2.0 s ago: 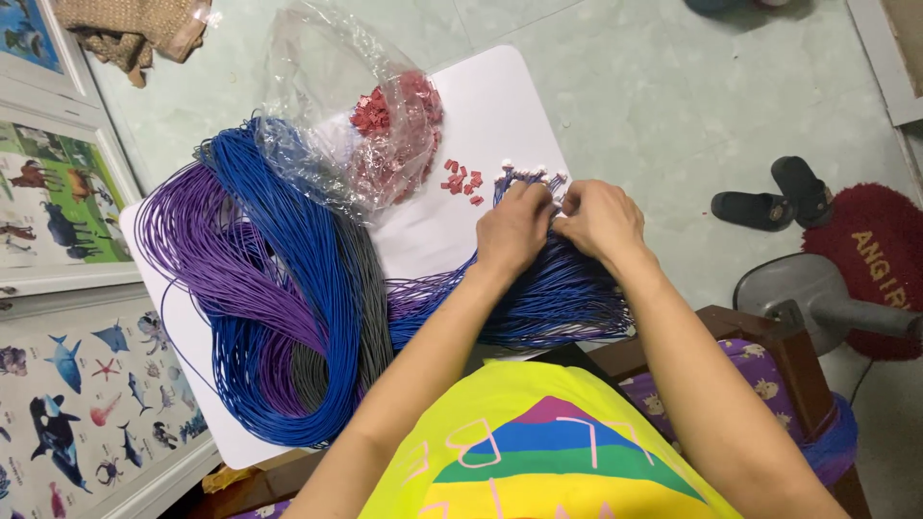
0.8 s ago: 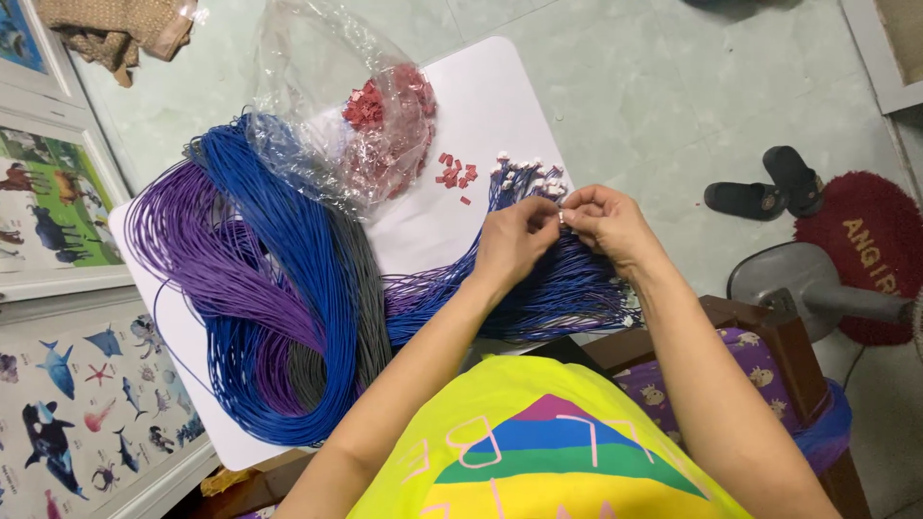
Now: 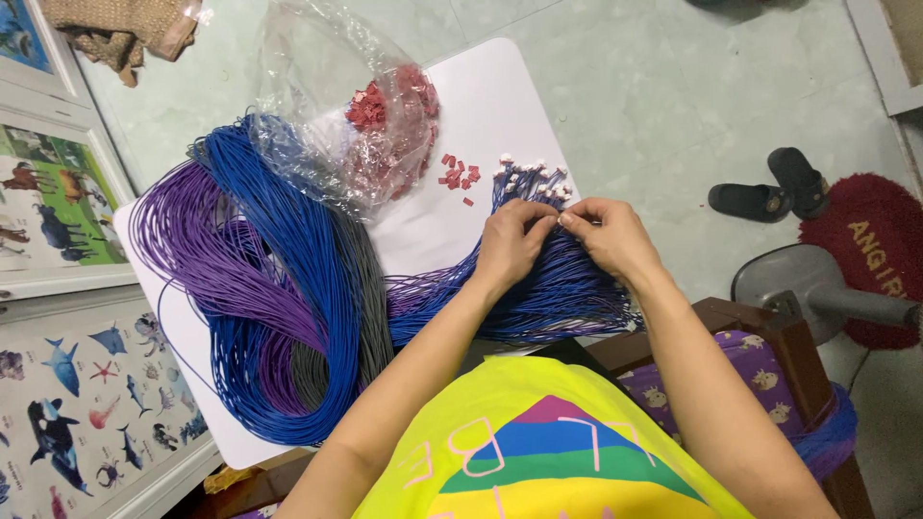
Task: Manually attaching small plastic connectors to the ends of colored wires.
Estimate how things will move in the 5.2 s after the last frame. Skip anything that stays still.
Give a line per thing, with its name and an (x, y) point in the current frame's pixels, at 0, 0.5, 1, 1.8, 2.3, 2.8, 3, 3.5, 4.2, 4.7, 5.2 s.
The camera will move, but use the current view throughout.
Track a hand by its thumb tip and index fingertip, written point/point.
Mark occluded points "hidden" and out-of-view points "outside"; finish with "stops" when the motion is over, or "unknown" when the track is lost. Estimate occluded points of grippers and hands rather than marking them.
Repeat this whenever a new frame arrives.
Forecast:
left hand: (551, 220)/(552, 214) (554, 222)/(556, 209) (560, 218)/(564, 201) (465, 204)/(470, 193) (521, 207)/(524, 199) (562, 227)/(561, 214) (563, 226)/(559, 215) (564, 227)/(565, 216) (561, 212)/(558, 199) (541, 200)/(532, 186) (519, 198)/(514, 188)
right hand: (563, 217)/(563, 219) (568, 212)/(565, 219) (571, 210)/(564, 217) (568, 215)/(571, 211) (573, 226)/(565, 215) (577, 221)/(585, 203) (577, 221)/(583, 203) (576, 224)/(577, 215) (588, 196)/(590, 188) (558, 225)/(574, 222) (562, 220)/(569, 214)

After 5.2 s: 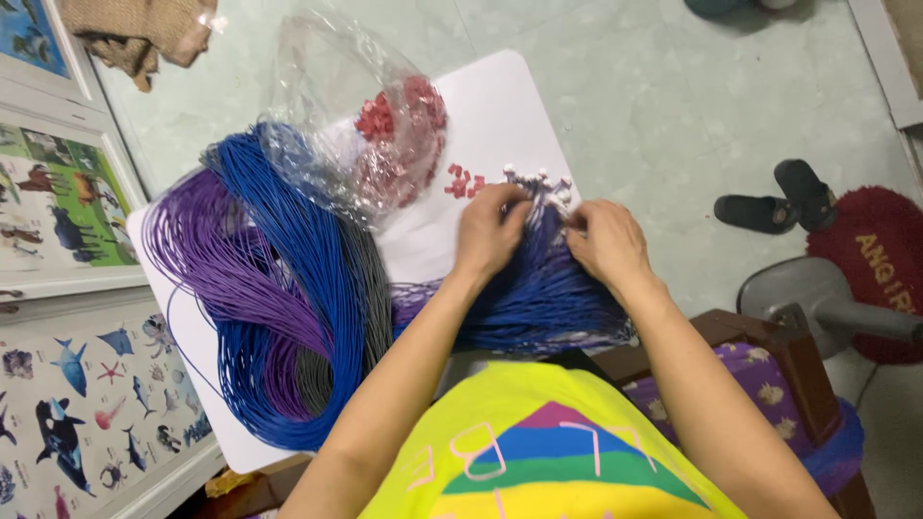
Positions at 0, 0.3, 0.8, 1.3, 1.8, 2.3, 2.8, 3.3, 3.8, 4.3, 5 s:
left hand: (525, 208)/(520, 198) (456, 198)/(451, 190) (550, 248)/(559, 229) (562, 245)/(559, 233) (561, 245)/(561, 233) (569, 245)/(565, 236) (564, 243)/(562, 234) (566, 246)/(571, 227) (554, 229)/(550, 217) (550, 222)/(544, 204) (454, 164)/(449, 164)
right hand: (567, 231)/(574, 224) (568, 238)/(577, 230) (558, 231)/(566, 225) (574, 235)/(571, 228) (575, 238)/(572, 230) (577, 236)/(575, 229) (577, 238)/(575, 232) (581, 239)/(578, 230) (592, 233)/(599, 234) (577, 243)/(584, 235) (586, 242)/(588, 236)

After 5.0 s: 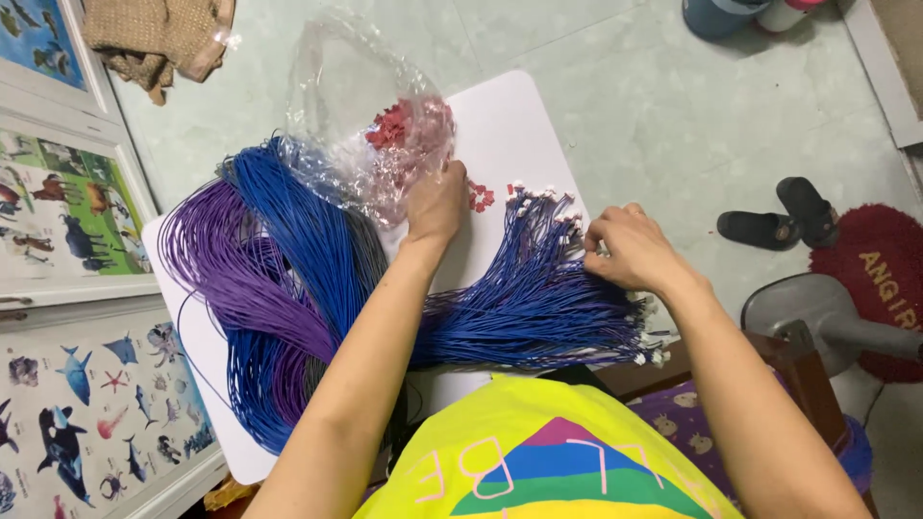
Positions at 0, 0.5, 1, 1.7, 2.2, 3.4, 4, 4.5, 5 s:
wire with white connector: hidden hidden hidden hidden hidden (577, 224) (586, 240) stops
left hand: (462, 178)/(457, 178) (558, 238)/(562, 226) (573, 244)/(570, 232) (572, 251)/(577, 237) (554, 233)/(554, 213) (480, 184)/(479, 183) (571, 239)/(575, 225) (573, 248)/(576, 236) (571, 250)/(575, 234)
right hand: (592, 255)/(594, 249) (574, 244)/(567, 245) (583, 245)/(579, 239) (584, 246)/(576, 245) (605, 229)/(603, 227) (581, 233)/(577, 226) (595, 241)/(596, 219) (592, 243)/(591, 226) (593, 246)/(584, 250)

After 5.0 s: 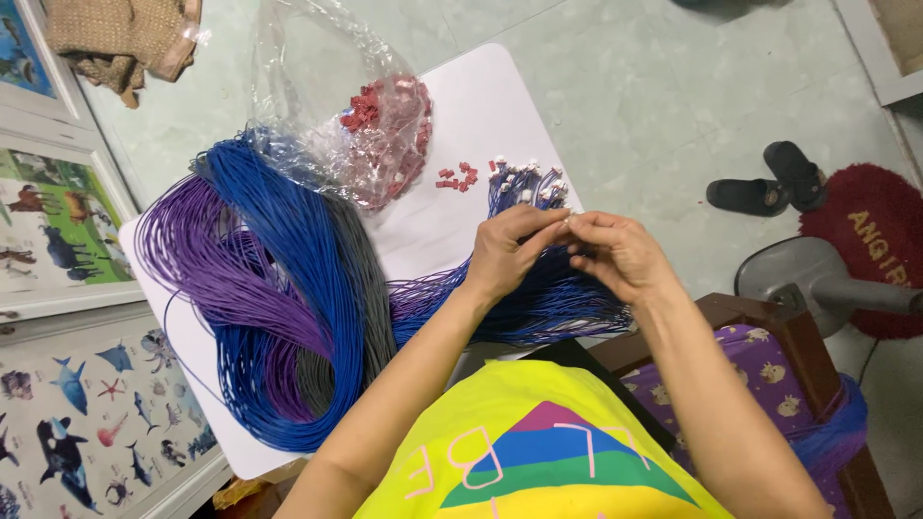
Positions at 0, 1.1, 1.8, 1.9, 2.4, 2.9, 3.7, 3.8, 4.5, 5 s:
left hand: (555, 225)/(557, 209) (458, 170)/(449, 171) (559, 228)/(559, 207) (559, 225)/(556, 210) (556, 229)/(557, 216) (561, 238)/(566, 218) (533, 194)/(529, 175) (478, 166)/(477, 160) stops
right hand: (578, 221)/(568, 226) (560, 217)/(559, 217) (570, 219)/(565, 225) (569, 218)/(564, 226) (572, 229)/(565, 235) (574, 228)/(568, 234) (580, 211)/(590, 206) (575, 228)/(586, 218) (560, 228)/(558, 222) (563, 221)/(559, 221)

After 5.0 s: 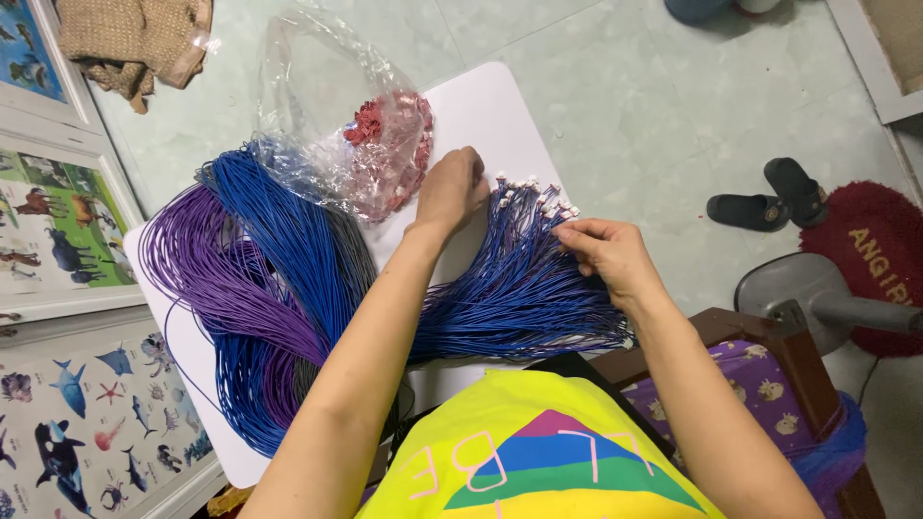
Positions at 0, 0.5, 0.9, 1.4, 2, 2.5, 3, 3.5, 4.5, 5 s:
wire with white connector: (555, 229) (564, 245) (563, 243) (567, 242) (561, 249) hidden hidden hidden hidden hidden
left hand: (482, 180)/(477, 174) (553, 250)/(555, 239) (557, 248)/(558, 238) (559, 251)/(562, 239) (559, 255)/(565, 241) (541, 219)/(529, 205) (455, 178)/(448, 174) (567, 256)/(573, 253) (568, 245)/(568, 232) (564, 242)/(565, 227)
right hand: (562, 236)/(557, 235) (569, 245)/(571, 228) (570, 245)/(562, 247) (573, 244)/(567, 246) (574, 247)/(571, 257) (572, 226)/(584, 222) (577, 236)/(583, 220) (583, 235)/(573, 229) (583, 239)/(577, 238) (580, 237)/(573, 240)

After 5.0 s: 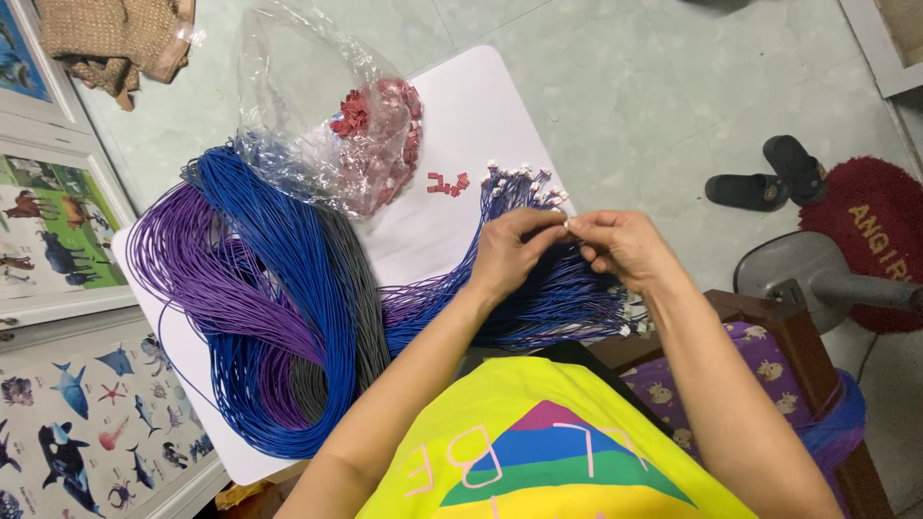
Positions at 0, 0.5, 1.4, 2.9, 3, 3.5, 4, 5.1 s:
wire with white connector: hidden hidden (536, 211) (547, 229) (546, 228) (552, 226) hidden hidden
left hand: (559, 231)/(559, 215) (546, 203)/(532, 184) (435, 174)/(432, 168) (540, 236)/(538, 222) (538, 234)/(541, 220) (546, 236)/(545, 224) (513, 204)/(515, 189) (542, 238)/(547, 227)
right hand: (575, 224)/(569, 228) (571, 227)/(581, 219) (542, 218)/(535, 215) (557, 227)/(558, 207) (553, 228)/(551, 224) (560, 227)/(553, 233) (589, 199)/(589, 194) (558, 223)/(551, 230)

